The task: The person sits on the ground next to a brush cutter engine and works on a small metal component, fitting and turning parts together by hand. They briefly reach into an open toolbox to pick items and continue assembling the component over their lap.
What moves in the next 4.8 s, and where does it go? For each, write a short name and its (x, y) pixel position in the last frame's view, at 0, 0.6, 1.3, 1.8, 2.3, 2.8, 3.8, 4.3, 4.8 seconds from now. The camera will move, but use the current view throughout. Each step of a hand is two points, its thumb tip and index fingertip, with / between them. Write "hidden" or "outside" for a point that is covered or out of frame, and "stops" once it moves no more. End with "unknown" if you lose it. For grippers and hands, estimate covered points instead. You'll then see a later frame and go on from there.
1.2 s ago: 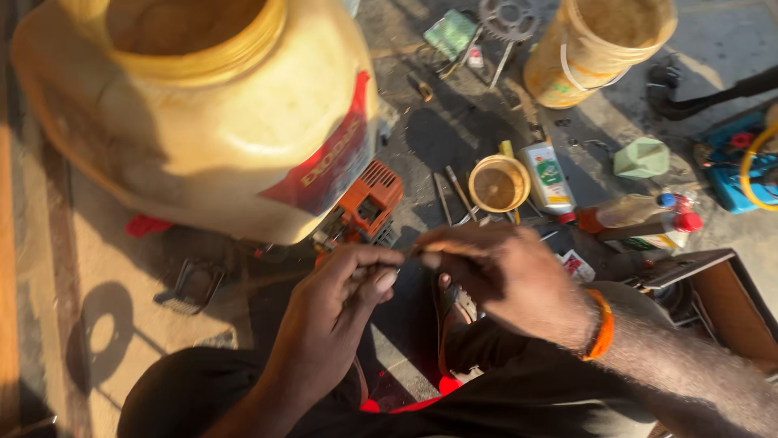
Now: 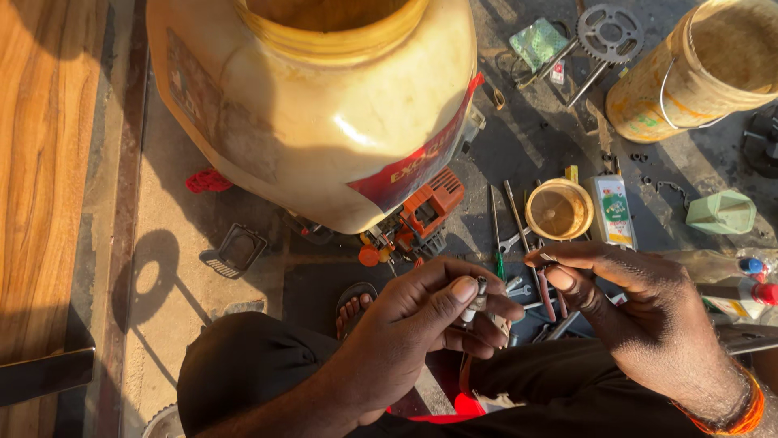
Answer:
small spark plug: (472, 304) (488, 308) (479, 298) (473, 291) (493, 303) (497, 301) (499, 305) (497, 303) (502, 309)
thin metal pin: (541, 266) (541, 280) (538, 277) (518, 292) (506, 305) stops
left hand: (465, 278)/(495, 291) (495, 326)/(513, 309) outside (479, 304)/(487, 279) (488, 317)/(501, 288) (490, 314)/(504, 282) (488, 313)/(503, 286) (492, 313)/(504, 286) (492, 319)/(507, 290)
right hand: (558, 286)/(540, 255) (556, 295)/(527, 259) (550, 284)/(524, 254) (544, 313)/(533, 286) (534, 316)/(514, 301) (528, 313)/(511, 302) stops

